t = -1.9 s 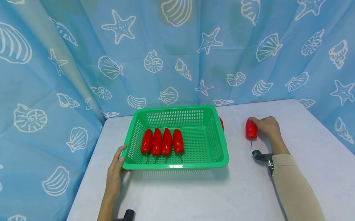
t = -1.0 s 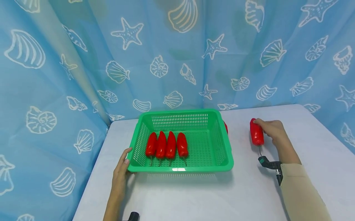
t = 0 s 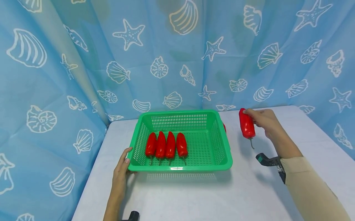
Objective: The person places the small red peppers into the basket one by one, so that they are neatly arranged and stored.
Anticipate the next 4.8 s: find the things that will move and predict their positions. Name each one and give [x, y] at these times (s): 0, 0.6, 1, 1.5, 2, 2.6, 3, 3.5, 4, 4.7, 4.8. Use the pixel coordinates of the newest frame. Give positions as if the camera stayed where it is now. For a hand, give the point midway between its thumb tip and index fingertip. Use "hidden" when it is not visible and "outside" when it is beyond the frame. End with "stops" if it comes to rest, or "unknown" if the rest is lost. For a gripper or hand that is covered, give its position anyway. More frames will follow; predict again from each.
small red pepper: [247, 124] [232, 124] [225, 124] [214, 127] [205, 129] [197, 132] [194, 134] [195, 138] [194, 141] [191, 144] [191, 144]
right hand: [249, 113] [232, 114] [223, 114] [212, 116] [203, 120] [196, 123] [196, 125] [195, 128] [195, 131] [194, 133] [195, 134]

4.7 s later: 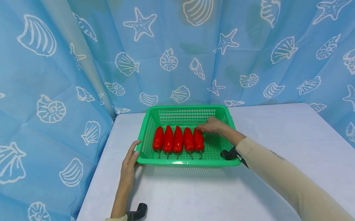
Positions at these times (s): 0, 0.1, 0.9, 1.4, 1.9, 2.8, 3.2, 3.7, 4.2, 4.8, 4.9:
right hand: [203, 129] [203, 129] [212, 109] [227, 105] [240, 106] [236, 115] [234, 119] [233, 120] [234, 121] [238, 118] [239, 118]

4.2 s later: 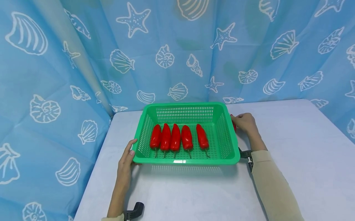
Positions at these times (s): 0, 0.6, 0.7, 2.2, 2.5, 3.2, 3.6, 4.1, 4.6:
small red pepper: [234, 126] [236, 126] [236, 126] [250, 126] [255, 122] [242, 124] [232, 124] [223, 127] [214, 128]
right hand: [233, 119] [237, 116] [238, 115] [253, 113] [255, 108] [240, 109] [229, 111] [220, 115] [211, 117]

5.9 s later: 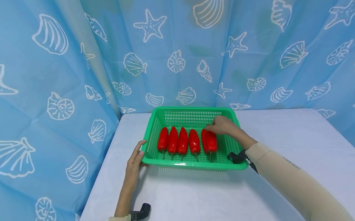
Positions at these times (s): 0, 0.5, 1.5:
small red pepper: [211, 141] [214, 141] [220, 139]

